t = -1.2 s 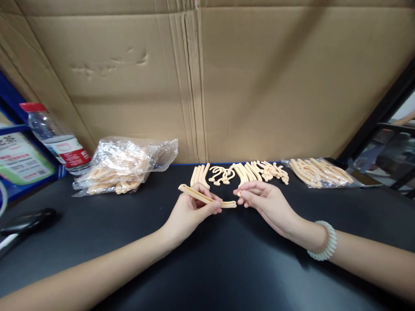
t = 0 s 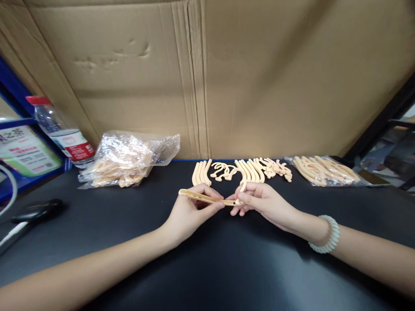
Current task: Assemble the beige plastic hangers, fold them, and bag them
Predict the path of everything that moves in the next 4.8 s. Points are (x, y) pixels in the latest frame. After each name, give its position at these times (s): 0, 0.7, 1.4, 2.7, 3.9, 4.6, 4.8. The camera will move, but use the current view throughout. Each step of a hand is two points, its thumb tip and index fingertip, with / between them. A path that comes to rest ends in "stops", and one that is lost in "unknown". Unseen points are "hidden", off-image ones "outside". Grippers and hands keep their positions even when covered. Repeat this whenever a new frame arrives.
beige plastic hanger arm: (207, 199) (213, 210) (210, 200) (207, 190) (207, 188) (207, 192) (208, 192)
beige plastic hanger hook: (243, 186) (238, 185) (238, 184) (227, 181) (227, 179) (221, 194) (222, 198)
beige plastic hanger arm: (240, 169) (240, 169) (240, 169) (239, 168) (240, 173) (246, 181) (245, 184)
left hand: (225, 204)/(219, 203) (230, 213)/(224, 215) (230, 206)/(223, 208) (231, 202)/(219, 196) (231, 203)/(219, 194) (231, 209)/(220, 199) (232, 211)/(220, 200)
right hand: (234, 194)/(237, 201) (231, 203)/(236, 206) (232, 201)/(237, 205) (245, 186)/(237, 183) (249, 183)/(245, 181) (233, 203)/(233, 200) (233, 206)/(232, 204)

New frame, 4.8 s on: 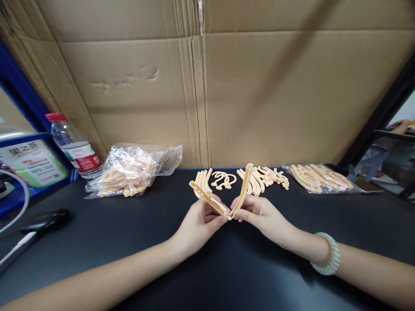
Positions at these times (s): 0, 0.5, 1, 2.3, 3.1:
beige plastic hanger arm: (210, 200) (211, 200) (208, 195) (217, 217) (220, 218)
beige plastic hanger hook: (223, 206) (225, 200) (233, 189) (233, 202) (230, 198)
beige plastic hanger arm: (244, 192) (245, 199) (247, 193) (256, 225) (254, 214)
left hand: (232, 218)/(221, 208) (233, 218)/(221, 210) (231, 210)/(221, 206) (198, 200)/(200, 181) (212, 220)/(220, 220)
right hand: (233, 213)/(232, 211) (233, 220)/(231, 216) (231, 215)/(234, 212) (260, 210)/(264, 220) (251, 223)/(248, 222)

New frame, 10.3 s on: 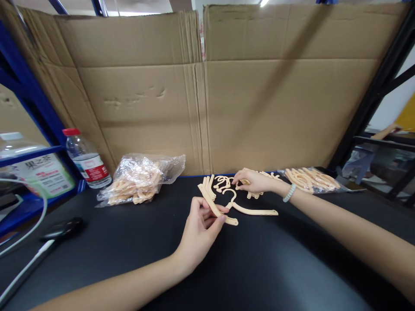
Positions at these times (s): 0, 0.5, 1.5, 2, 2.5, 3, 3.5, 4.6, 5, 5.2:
beige plastic hanger arm: (215, 209) (213, 208) (215, 208) (215, 218) (218, 222) (220, 226) (222, 231) (220, 213) (216, 213) (215, 212)
beige plastic hanger hook: (231, 182) (250, 185) (245, 167) (263, 194) (255, 200) (254, 198) (251, 200) (251, 201) (244, 200) (231, 204)
left hand: (224, 214)/(207, 211) (226, 214)/(219, 208) (228, 212)/(219, 209) (233, 219)/(221, 220) (234, 223)/(225, 223) (235, 226)/(227, 228) (235, 228)/(230, 235) (234, 220)/(224, 214) (240, 222)/(228, 214) (241, 221)/(230, 217)
right hand: (237, 187)/(232, 187) (252, 166)/(247, 169) (249, 172)/(247, 168) (251, 205)/(253, 203) (248, 216)/(245, 216) (248, 220)/(247, 221) (247, 224)/(246, 224) (242, 222)/(246, 224) (241, 218)/(241, 219) (249, 198)/(245, 199)

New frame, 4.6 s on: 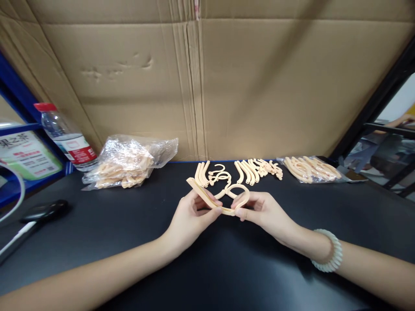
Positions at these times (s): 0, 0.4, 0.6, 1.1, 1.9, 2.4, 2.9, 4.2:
beige plastic hanger arm: (209, 201) (205, 201) (204, 200) (203, 200) (199, 197) (197, 197) (200, 207) (199, 211)
beige plastic hanger hook: (244, 190) (235, 188) (221, 192) (230, 189) (231, 185) (240, 190) (239, 196) hidden
beige plastic hanger arm: (240, 172) (240, 172) (240, 172) (239, 172) (240, 177) (239, 188) (236, 189) (245, 193)
left hand: (224, 209)/(213, 203) (230, 211)/(218, 202) (231, 210)/(219, 206) (228, 210)/(226, 210) (230, 208)/(221, 205) (228, 209)/(220, 205) (232, 218)/(230, 215) (230, 222)/(226, 219)
right hand: (232, 211)/(236, 213) (232, 208)/(231, 208) (243, 186)/(238, 187) (245, 184)/(236, 187) (261, 173)/(253, 176) (240, 197)/(240, 192) (239, 205)/(233, 190) (235, 208)/(233, 203)

